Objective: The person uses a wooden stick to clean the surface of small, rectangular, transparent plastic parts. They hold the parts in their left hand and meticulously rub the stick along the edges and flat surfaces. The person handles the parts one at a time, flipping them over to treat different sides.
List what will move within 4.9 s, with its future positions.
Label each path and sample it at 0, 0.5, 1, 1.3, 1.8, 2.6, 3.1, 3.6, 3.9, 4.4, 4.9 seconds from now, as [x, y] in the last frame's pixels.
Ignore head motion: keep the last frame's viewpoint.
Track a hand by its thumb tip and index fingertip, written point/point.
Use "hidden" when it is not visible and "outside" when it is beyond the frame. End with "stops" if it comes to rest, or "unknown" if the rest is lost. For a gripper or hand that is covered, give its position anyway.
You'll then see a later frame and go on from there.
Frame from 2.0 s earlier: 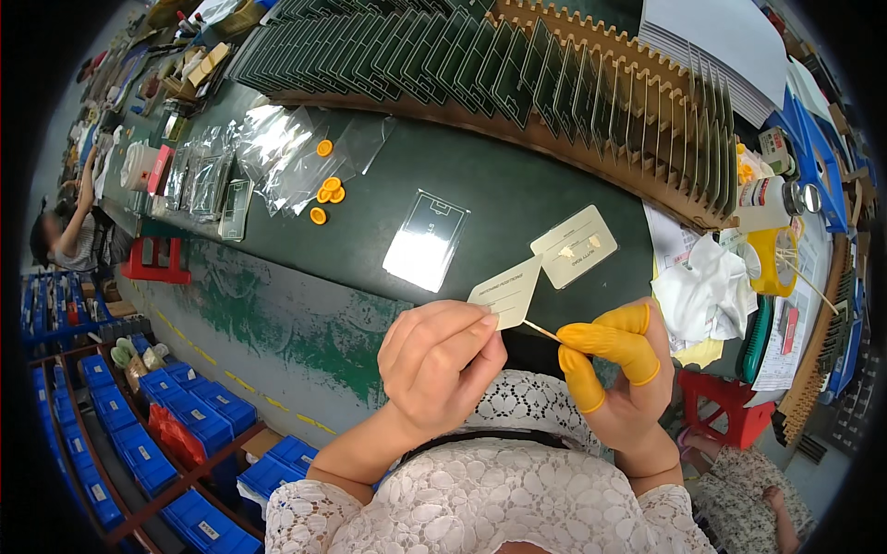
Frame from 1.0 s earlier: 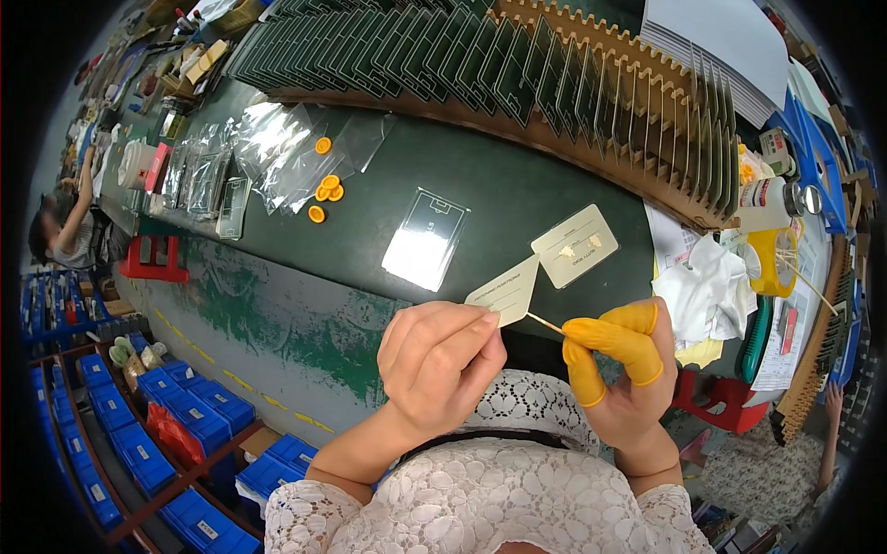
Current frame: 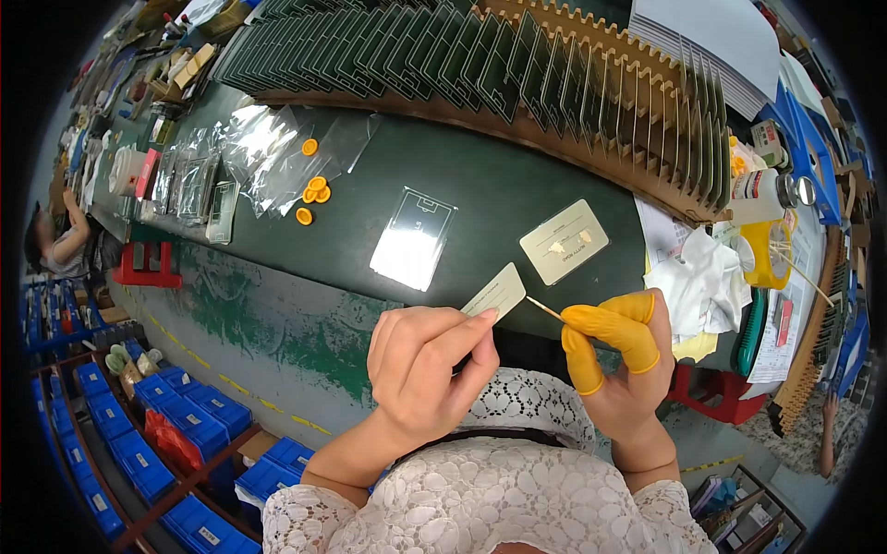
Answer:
green and cream soccer-pitch card: [491, 299] [489, 299] [488, 299] [490, 299] [487, 302] [481, 308] [499, 312] [492, 299] [507, 304] stops
thin wooden stick: [547, 309] [547, 308] [547, 307] [548, 310] [537, 314] [590, 278] [575, 265] [580, 295] [560, 310] [555, 301] [557, 295]

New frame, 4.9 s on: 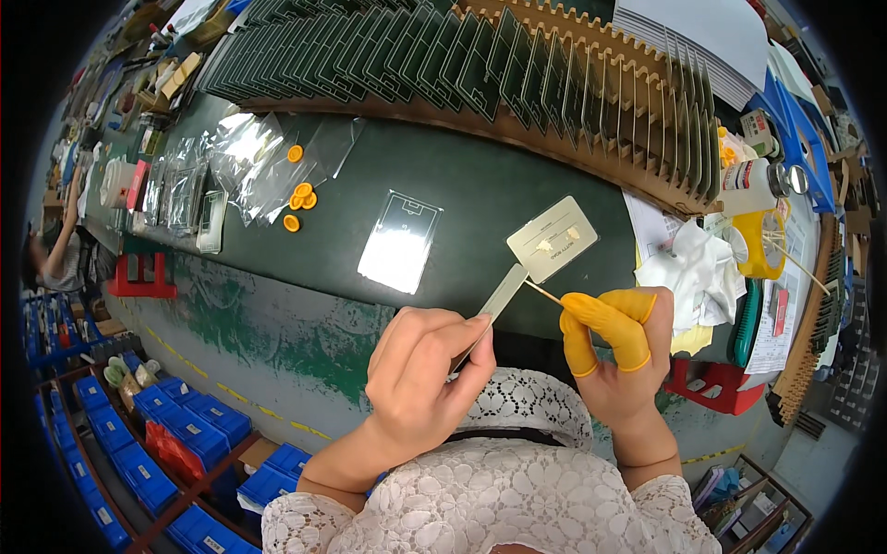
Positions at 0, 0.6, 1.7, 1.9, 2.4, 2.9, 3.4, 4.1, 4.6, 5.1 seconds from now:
green and cream soccer-pitch card: [493, 305] [494, 305] [492, 303] [492, 302] [491, 302] [492, 302] [492, 304] [495, 307] [493, 307] [466, 301]
thin wooden stick: [546, 294] [542, 296] [539, 297] [533, 304] [538, 305] [535, 304] [533, 304] [533, 306] [546, 294] [562, 263]
left hand: [479, 330]/[481, 320] [480, 330]/[482, 320] [479, 329]/[477, 319] [478, 327]/[479, 318] [478, 327]/[480, 315] [478, 328]/[480, 316] [479, 329]/[478, 316] [480, 329]/[479, 318] [479, 329]/[478, 317] [460, 315]/[453, 302]
right hand: [559, 321]/[572, 299] [558, 320]/[571, 297] [553, 323]/[566, 298] [550, 327]/[562, 303] [550, 326]/[566, 304] [549, 324]/[564, 302] [551, 326]/[565, 304] [550, 329]/[562, 307] [561, 317]/[574, 297] [577, 284]/[588, 265]

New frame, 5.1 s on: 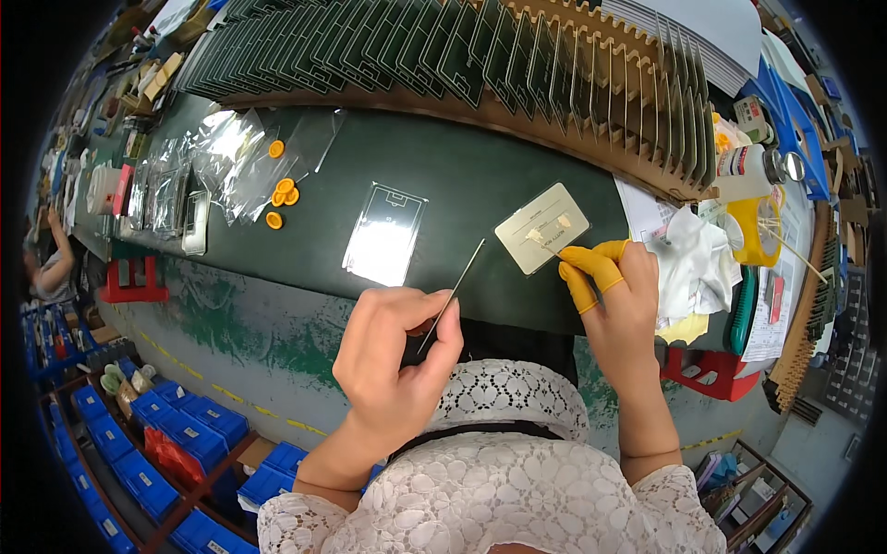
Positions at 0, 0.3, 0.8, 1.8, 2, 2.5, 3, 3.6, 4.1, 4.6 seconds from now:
green and cream soccer-pitch card: [453, 295] [457, 295] [476, 290] [479, 292] [480, 292] [478, 293] [477, 293] [478, 294] [444, 290] [455, 288]
thin wooden stick: [553, 252] [555, 251] [532, 308] [527, 292] [528, 293] [521, 300] [518, 301] [516, 306] [553, 251] [556, 250]
left hand: [448, 309]/[439, 297] [451, 309]/[445, 297] [457, 316]/[459, 310] unknown
right hand: [569, 273]/[579, 254] [570, 269]/[579, 250] [549, 327]/[561, 309] [545, 321]/[557, 296] [545, 319]/[557, 297] [539, 325]/[551, 301] [536, 325]/[549, 300] [534, 325]/[547, 301] [567, 272]/[578, 255] [569, 269]/[579, 253]

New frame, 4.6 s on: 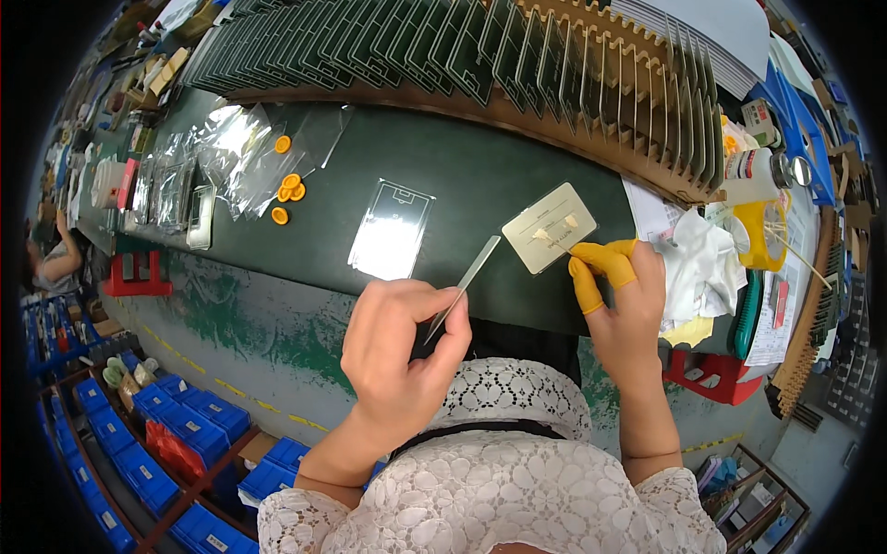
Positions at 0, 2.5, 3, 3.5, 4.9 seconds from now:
green and cream soccer-pitch card: [463, 285] [487, 295] stops
thin wooden stick: [564, 249] [519, 306] stops
left hand: [455, 305]/[447, 296] [475, 314]/[470, 308] unknown
right hand: [577, 269]/[587, 253] [537, 327]/[550, 308] stops

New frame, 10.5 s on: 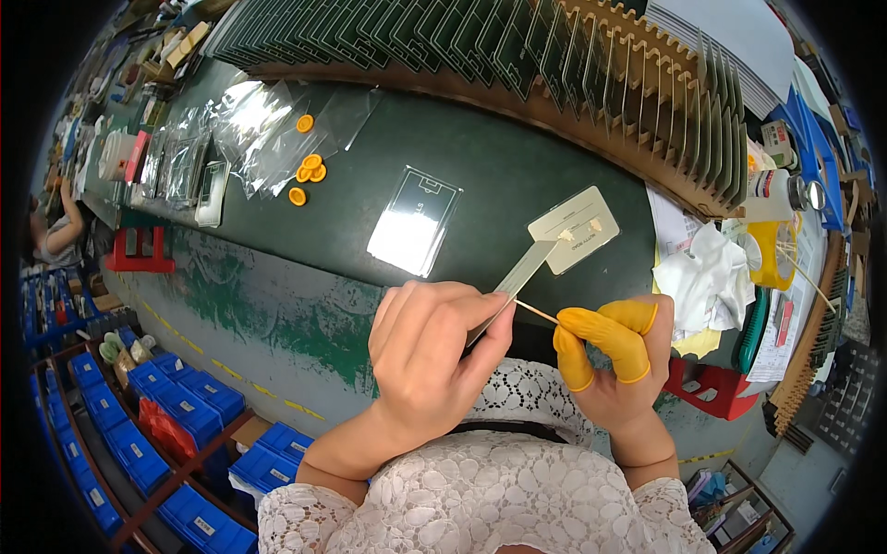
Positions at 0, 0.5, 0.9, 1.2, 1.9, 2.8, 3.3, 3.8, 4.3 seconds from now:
green and cream soccer-pitch card: [511, 287] [511, 287] [511, 288] [511, 288] [505, 275] [481, 241] [498, 257] [519, 272] [520, 275]
thin wooden stick: [538, 312] [537, 309] [540, 307] [536, 310] [604, 287] [581, 252] [586, 251] [553, 314] [545, 305]
left hand: [495, 306]/[494, 300] [494, 306]/[494, 299] [495, 305]/[494, 298] [495, 305]/[494, 298] [494, 288]/[480, 269] [456, 272]/[444, 267] [470, 285]/[466, 283] [480, 300]/[486, 300] [477, 303]/[486, 306]
right hand: [553, 333]/[567, 315] [553, 333]/[567, 311] [554, 334]/[568, 314] [552, 339]/[565, 316] [604, 310]/[626, 296] [589, 272]/[603, 256] [597, 271]/[609, 256] [564, 334]/[583, 320] [556, 330]/[573, 316]

